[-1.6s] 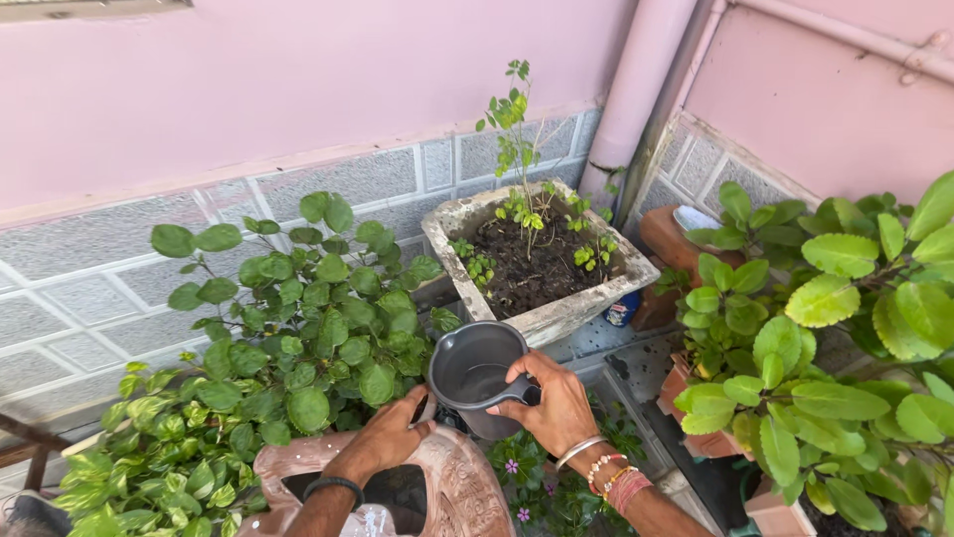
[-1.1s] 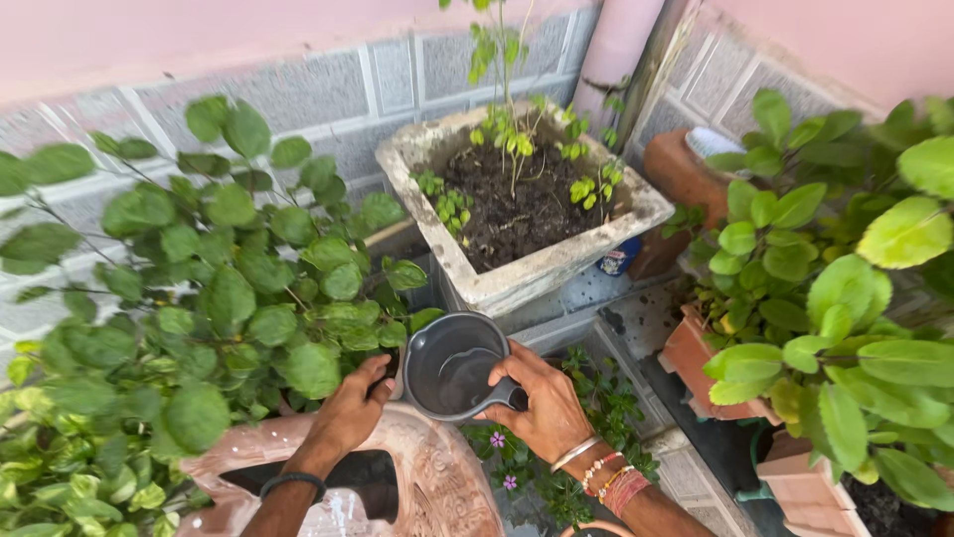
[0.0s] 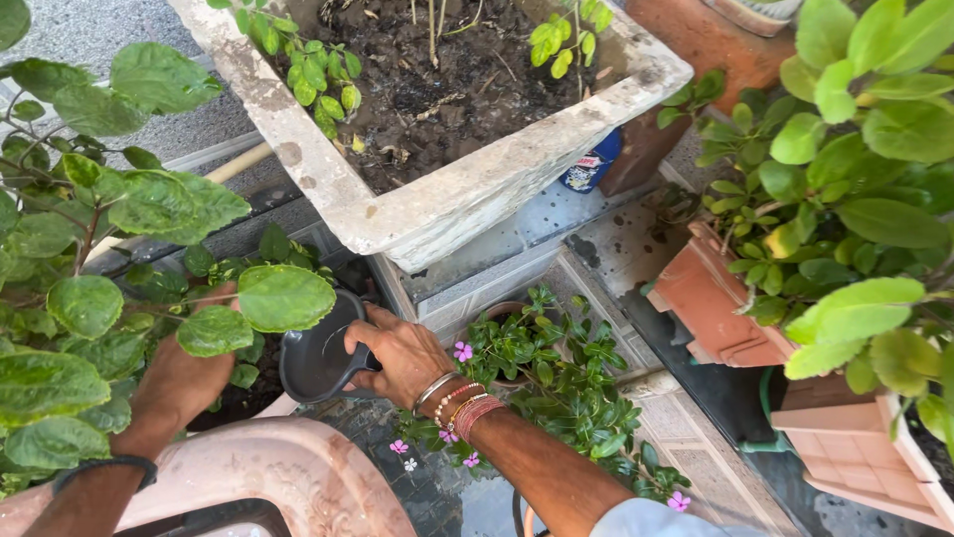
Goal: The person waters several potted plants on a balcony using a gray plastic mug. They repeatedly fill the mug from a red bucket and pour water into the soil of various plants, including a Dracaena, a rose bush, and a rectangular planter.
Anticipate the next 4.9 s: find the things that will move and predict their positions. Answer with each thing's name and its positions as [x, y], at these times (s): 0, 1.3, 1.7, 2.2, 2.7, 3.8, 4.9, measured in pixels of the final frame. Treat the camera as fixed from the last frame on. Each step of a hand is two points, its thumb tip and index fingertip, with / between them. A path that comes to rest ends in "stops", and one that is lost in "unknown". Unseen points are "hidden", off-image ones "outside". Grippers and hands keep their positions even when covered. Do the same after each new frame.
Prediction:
gray plastic mug: [322, 348] [310, 292] [288, 272] [348, 274] [321, 252] [342, 257] [306, 333]
right hand: [352, 387]/[358, 347] [331, 329]/[328, 279] [315, 328]/[294, 280] [368, 330]/[354, 301] [328, 298]/[335, 266] [358, 287]/[359, 268] [329, 350]/[328, 313]

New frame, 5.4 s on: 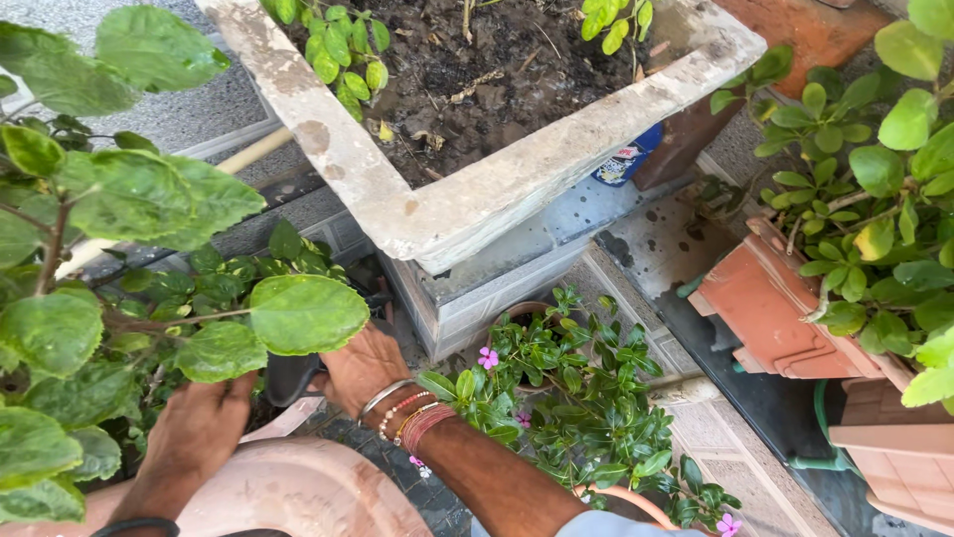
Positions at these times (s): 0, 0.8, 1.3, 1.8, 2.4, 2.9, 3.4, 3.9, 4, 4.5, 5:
gray plastic mug: [291, 373] [274, 393] [307, 363] [306, 328] [298, 281] [312, 281] [288, 254] [286, 355] [286, 353] [327, 359] [297, 357]
left hand: [250, 370]/[237, 366] [211, 381]/[193, 341] [210, 376]/[185, 335] [218, 362]/[195, 329] [233, 359]/[216, 342] [249, 379]/[245, 372] [250, 362]/[246, 365] [256, 329]/[249, 333] [261, 332]/[254, 329] [276, 353]/[265, 348] [271, 362]/[255, 351]
right hand: [319, 382]/[309, 329] [300, 392]/[293, 339] [323, 362]/[295, 319] [327, 348]/[334, 323] [320, 324]/[309, 297] [313, 311]/[323, 291] [317, 304]/[310, 274] [314, 331]/[279, 307] [319, 331]/[284, 305] [360, 359]/[349, 320] [314, 349]/[284, 293]

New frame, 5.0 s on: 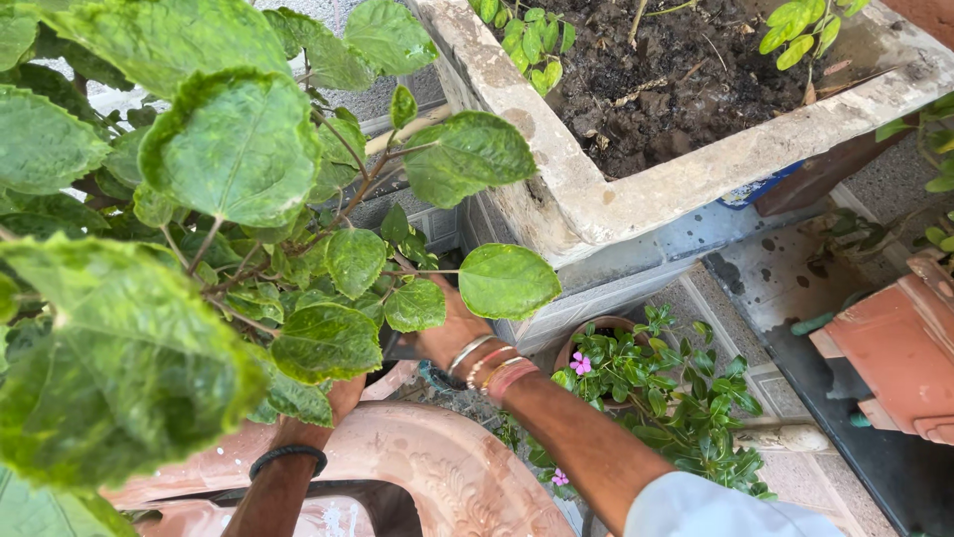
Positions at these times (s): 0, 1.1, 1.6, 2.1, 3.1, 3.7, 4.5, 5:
gray plastic mug: [396, 342] [598, 422] [637, 325] [633, 289] [687, 302] stops
left hand: [369, 342]/[354, 328] [548, 416]/[509, 356] [602, 359]/[587, 280] [610, 326]/[598, 308] [633, 286]/[635, 270] [668, 254]/[645, 269] stops
right hand: [412, 337]/[395, 281] [634, 453]/[648, 407] [656, 343]/[678, 308] [660, 326]/[689, 295] [693, 285]/[709, 291] [694, 285]/[709, 287] [687, 286]/[704, 282] [688, 289]/[702, 283]

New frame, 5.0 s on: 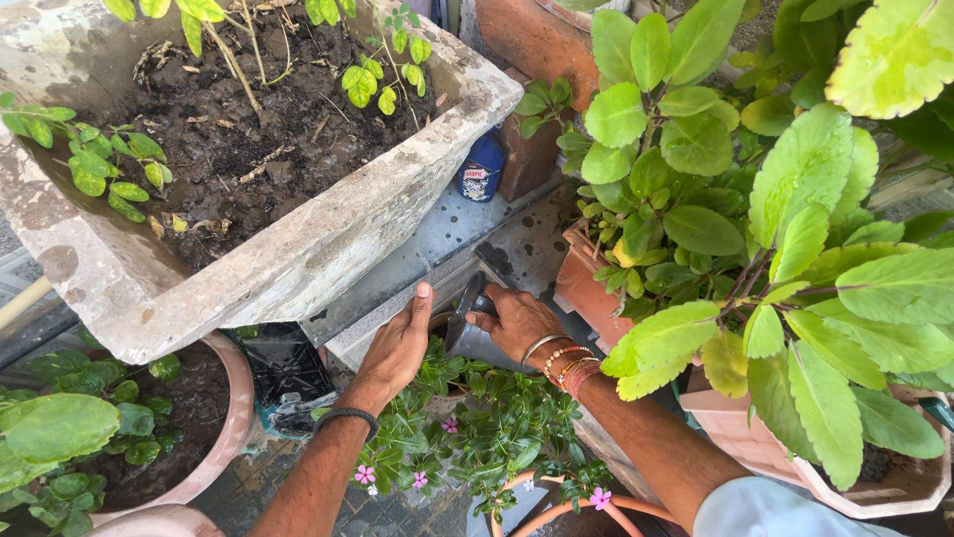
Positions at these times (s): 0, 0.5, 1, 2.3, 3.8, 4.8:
gray plastic mug: [480, 324] [472, 332] [472, 328] [466, 328] [457, 321] [482, 298]
left hand: [424, 291]/[425, 294] [421, 298]/[419, 299] [426, 298]/[423, 297] [413, 300]/[415, 298] [395, 300]/[401, 297] [388, 285]/[387, 284]
right hand: [469, 317]/[491, 296] [462, 324]/[487, 311] [463, 325]/[486, 310] [452, 328]/[474, 311] [428, 325]/[445, 305] [421, 323]/[439, 298]

